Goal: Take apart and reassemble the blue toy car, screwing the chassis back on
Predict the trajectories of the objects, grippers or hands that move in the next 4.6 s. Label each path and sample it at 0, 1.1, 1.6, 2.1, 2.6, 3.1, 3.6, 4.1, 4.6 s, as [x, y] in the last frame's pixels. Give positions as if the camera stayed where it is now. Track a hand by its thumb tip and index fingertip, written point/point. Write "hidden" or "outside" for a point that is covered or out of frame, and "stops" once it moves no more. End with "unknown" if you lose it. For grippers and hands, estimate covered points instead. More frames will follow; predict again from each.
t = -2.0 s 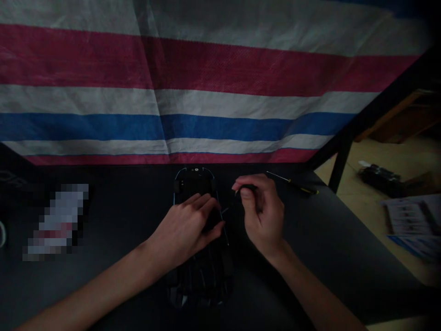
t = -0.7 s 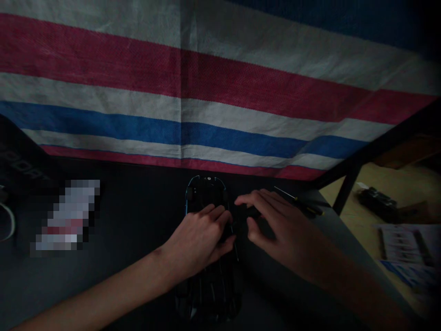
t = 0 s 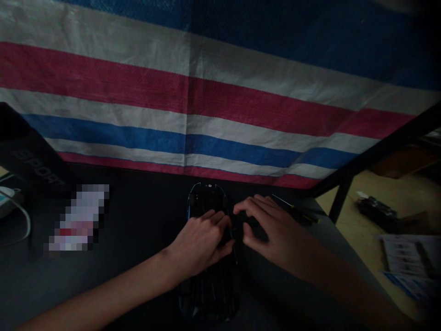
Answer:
small black-handled screwdriver: [245, 219] [247, 218] [246, 218] [248, 217] [249, 216] [247, 209] [254, 213] [255, 221] [239, 227]
right hand: [244, 219]/[238, 221] [243, 218]/[237, 217] [244, 218]/[238, 216] [241, 219]/[237, 218] [242, 218]/[238, 214] [242, 212]/[238, 209] [252, 218]/[246, 209] [262, 214]/[272, 218] [243, 224]/[231, 217]

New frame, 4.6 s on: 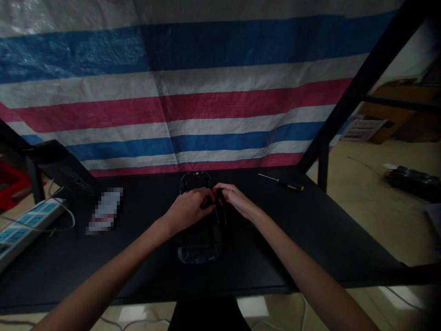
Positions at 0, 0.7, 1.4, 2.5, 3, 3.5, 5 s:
small black-handled screwdriver: [221, 200] [222, 201] [231, 191] [238, 177] [184, 184] [176, 189] [177, 191]
left hand: [214, 207]/[213, 203] [214, 201]/[213, 202] [222, 199]/[219, 200] [185, 192]/[182, 176] stops
right hand: [224, 198]/[214, 194] [223, 197]/[216, 194] [234, 189]/[224, 184] [228, 174]/[232, 179] [175, 188]/[175, 192] [165, 191]/[168, 194] [169, 192]/[169, 193]

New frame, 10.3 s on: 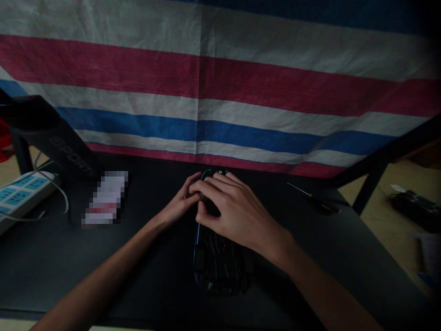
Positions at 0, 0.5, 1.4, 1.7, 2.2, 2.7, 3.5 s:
right hand: [199, 202]/[194, 199] [197, 208]/[198, 209] [199, 212]/[199, 210] [201, 211]/[200, 209] [202, 208]/[199, 202] [203, 203]/[202, 200] [199, 207]/[194, 202]

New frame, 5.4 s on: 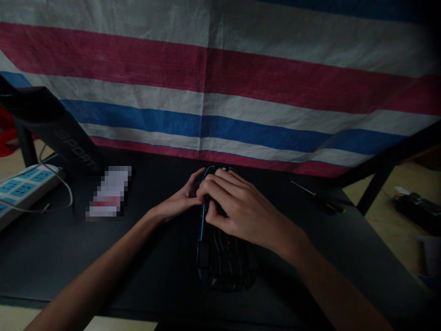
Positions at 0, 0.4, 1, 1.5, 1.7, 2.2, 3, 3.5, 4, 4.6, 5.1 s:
small black-handled screwdriver: [213, 204] [213, 203] [211, 211] [214, 194] [214, 199] [214, 196] [214, 210] [216, 205] [215, 201] [213, 199] [219, 204]
right hand: [212, 203]/[200, 203] [220, 208]/[200, 212] [201, 209]/[193, 210] [206, 192]/[204, 191] [209, 196]/[205, 194] [205, 198]/[204, 197] [209, 208]/[199, 204] [208, 203]/[206, 201] [214, 200]/[205, 197] [219, 198]/[207, 205] [221, 200]/[208, 215]

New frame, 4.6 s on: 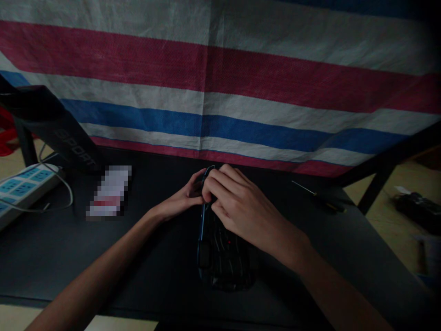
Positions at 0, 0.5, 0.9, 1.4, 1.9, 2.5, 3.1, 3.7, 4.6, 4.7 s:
small black-handled screwdriver: [213, 199] [219, 204] [227, 195] [273, 208] [250, 202] hidden hidden hidden hidden hidden
black toy car chassis: [225, 231] [225, 231] [225, 231] [225, 231] [225, 231] [230, 251] [233, 251] [235, 275] [323, 287] [310, 267]
blue toy car body shell: hidden hidden hidden hidden hidden [217, 227] [211, 229] [209, 228] [222, 219] [221, 218]
right hand: [219, 198]/[207, 205] [221, 200]/[208, 215] [234, 201]/[226, 206] [277, 201]/[277, 191] [251, 207]/[244, 199] [200, 177]/[219, 163] [203, 176]/[217, 162] [203, 209]/[214, 173] [275, 194]/[266, 191] [282, 199]/[271, 190]

